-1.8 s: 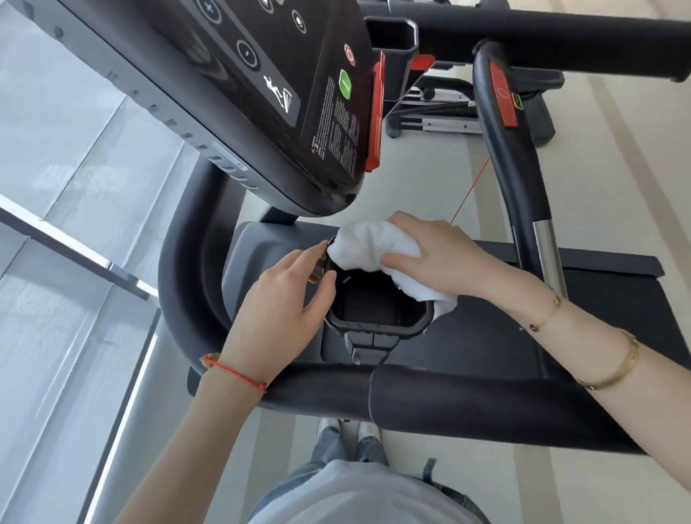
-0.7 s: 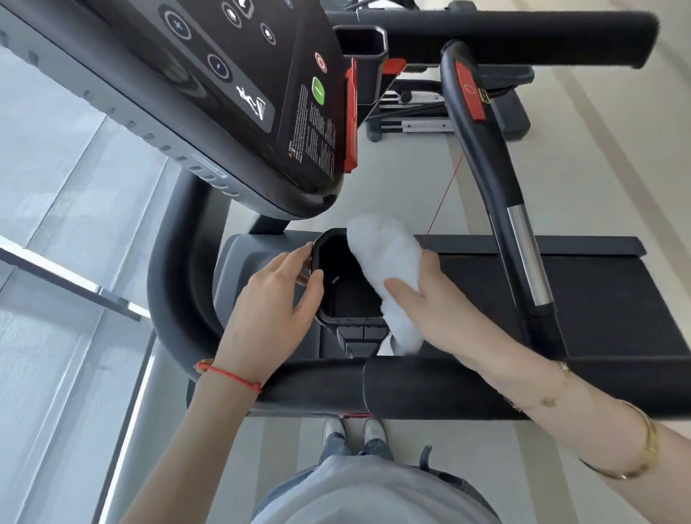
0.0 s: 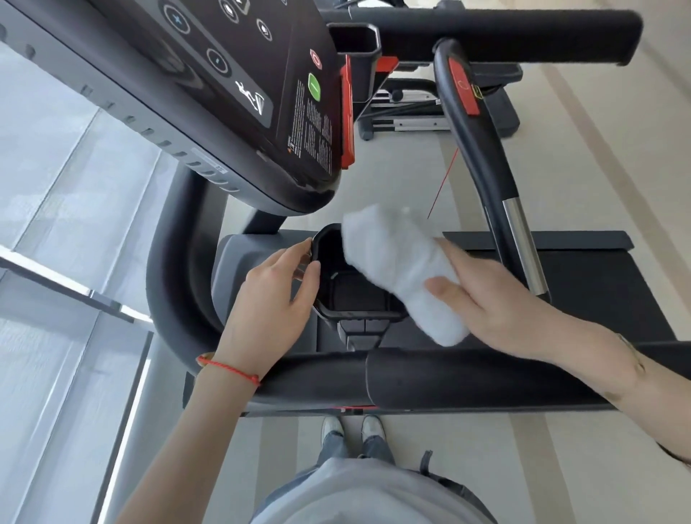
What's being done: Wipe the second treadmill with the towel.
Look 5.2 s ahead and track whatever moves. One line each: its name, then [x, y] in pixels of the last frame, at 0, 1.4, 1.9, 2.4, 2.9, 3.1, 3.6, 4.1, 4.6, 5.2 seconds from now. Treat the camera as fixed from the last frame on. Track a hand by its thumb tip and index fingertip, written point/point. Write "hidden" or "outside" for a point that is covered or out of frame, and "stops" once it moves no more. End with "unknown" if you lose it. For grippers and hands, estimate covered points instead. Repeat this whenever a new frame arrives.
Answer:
white towel: [402, 268] [378, 269] [360, 243] [360, 240] [369, 242] [381, 258] [383, 263] [347, 244] [337, 244] [379, 256]
left hand: [312, 263]/[315, 239] [317, 273]/[315, 239] [318, 269]/[321, 243] [316, 268]/[316, 238] [318, 270]/[314, 239] [317, 269]/[313, 240] [320, 269]/[316, 238] [320, 271]/[318, 241] [318, 269]/[324, 253] [317, 268]/[314, 238]
right hand: [422, 273]/[400, 246] [392, 286]/[403, 223] [374, 247]/[381, 228] [363, 233]/[387, 231] [381, 248]/[396, 241] [384, 264]/[403, 253] [389, 273]/[411, 249] [339, 250]/[359, 254] [321, 236]/[335, 237] [381, 253]/[396, 239]

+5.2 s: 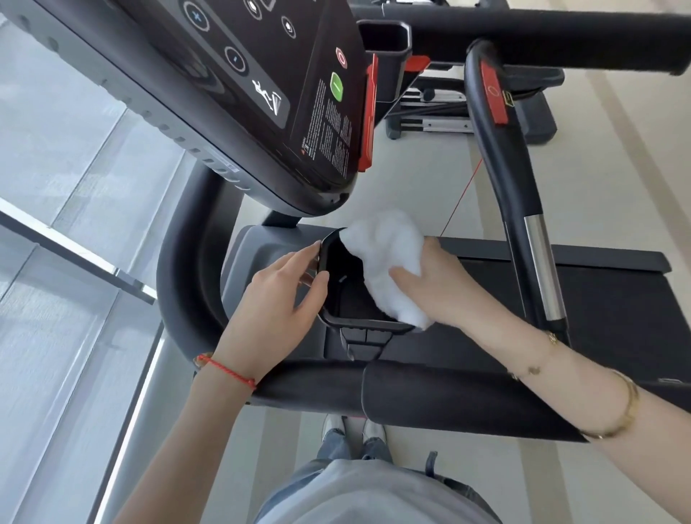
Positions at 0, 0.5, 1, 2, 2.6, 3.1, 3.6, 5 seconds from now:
white towel: [389, 265] [405, 279] [386, 324] [369, 315] [384, 310] [374, 270] [384, 255] [405, 272]
left hand: [323, 273]/[323, 241] [323, 274]/[324, 241] [307, 259]/[325, 240] [316, 276]/[322, 240] stops
right hand: [391, 262]/[409, 248] [412, 281]/[412, 271] [405, 368]/[370, 304] [335, 307]/[374, 321] [381, 304]/[413, 316] [364, 259]/[376, 223] [382, 248]/[405, 238] [400, 265]/[408, 242]

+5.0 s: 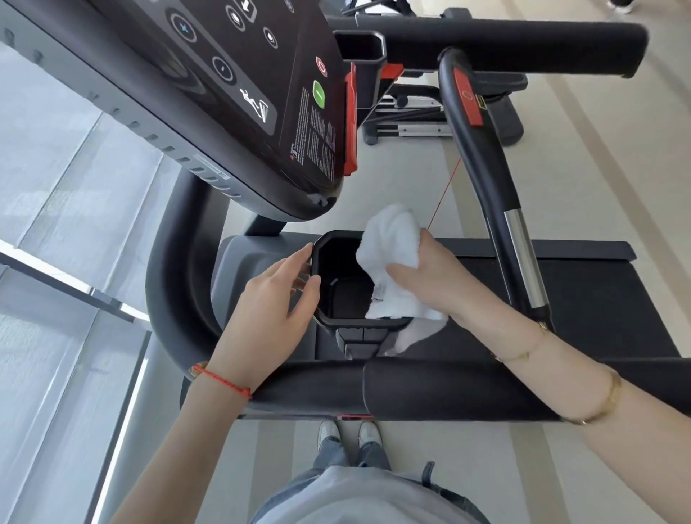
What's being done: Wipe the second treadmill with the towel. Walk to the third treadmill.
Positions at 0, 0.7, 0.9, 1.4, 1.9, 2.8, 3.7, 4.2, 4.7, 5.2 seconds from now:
white towel: [395, 270] [369, 255] [343, 250] [367, 253] [372, 253] [402, 307] [372, 326] [431, 374] outside outside
left hand: [314, 278]/[313, 243] [316, 278]/[312, 246] [315, 277]/[317, 249] [317, 274]/[312, 244] [317, 278]/[313, 247] [311, 280]/[314, 247] [311, 289]/[313, 251] [324, 324]/[337, 286] [468, 462]/[491, 430] outside
right hand: [390, 263]/[396, 241] [354, 252]/[371, 241] [326, 250]/[333, 234] [360, 247]/[375, 242] [367, 245]/[379, 241] [399, 316]/[391, 250] [372, 348]/[341, 306] [425, 389]/[434, 331] outside outside

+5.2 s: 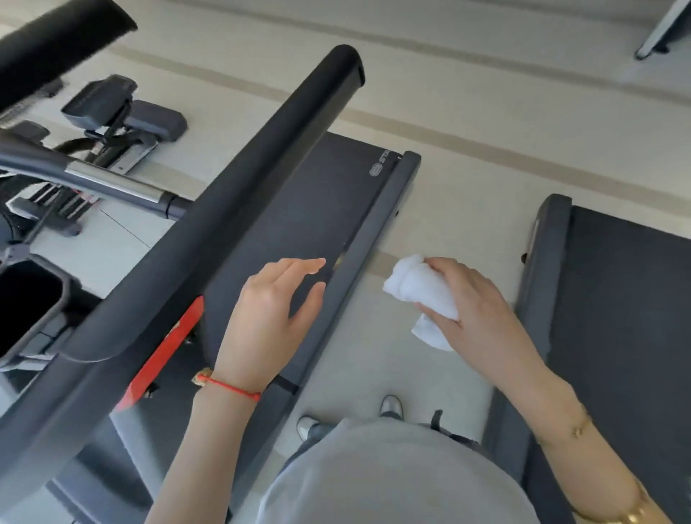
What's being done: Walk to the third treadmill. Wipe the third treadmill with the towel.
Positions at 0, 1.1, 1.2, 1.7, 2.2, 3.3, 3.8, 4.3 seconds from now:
white towel: [423, 296] [623, 175] [635, 172] outside outside outside outside outside
left hand: [315, 288]/[319, 265] [573, 123]/[588, 118] [597, 117]/[613, 114] outside outside outside outside outside
right hand: [424, 301]/[423, 268] [621, 170]/[638, 166] [633, 165]/[654, 165] outside outside outside outside outside

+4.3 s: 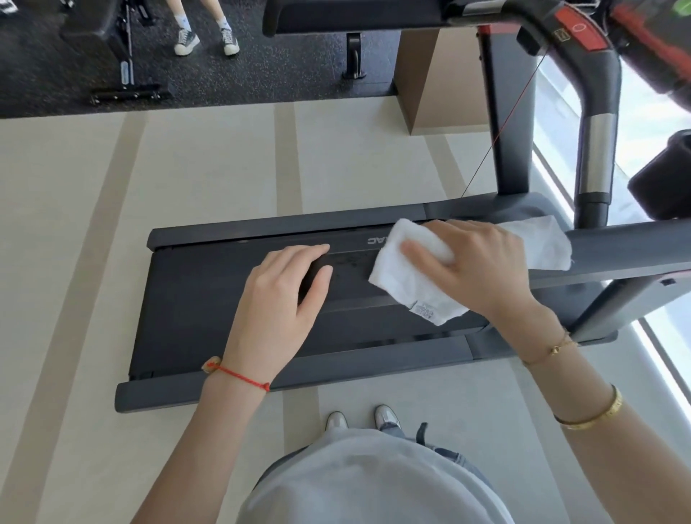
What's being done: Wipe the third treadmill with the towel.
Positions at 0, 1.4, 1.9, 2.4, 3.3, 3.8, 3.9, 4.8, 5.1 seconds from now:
white towel: [445, 265] [543, 257] [683, 243] outside [631, 247] [445, 265] [442, 266] [352, 274] [403, 270]
left hand: [323, 269]/[325, 249] [466, 246]/[468, 234] [583, 235]/[580, 227] [607, 234]/[595, 232] [446, 254]/[439, 240] [338, 265]/[335, 251] [325, 268]/[321, 251] [277, 291]/[282, 272] [280, 286]/[281, 258]
right hand: [414, 238]/[439, 252] [512, 236]/[515, 225] [656, 223]/[653, 213] [681, 230]/[679, 213] [593, 226]/[598, 223] [400, 242]/[421, 245] [396, 248]/[412, 239] [314, 251]/[346, 260] [373, 240]/[404, 259]

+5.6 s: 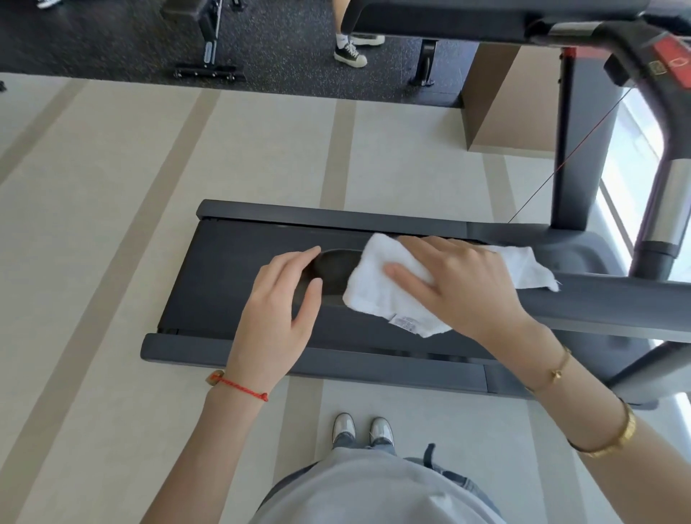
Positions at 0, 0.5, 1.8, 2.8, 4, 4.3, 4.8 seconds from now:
white towel: [421, 281] [413, 277] outside outside outside outside outside
left hand: [314, 279]/[316, 249] [336, 276]/[337, 250] outside outside outside outside outside
right hand: [395, 259]/[410, 259] [378, 251]/[401, 261] outside outside outside outside outside

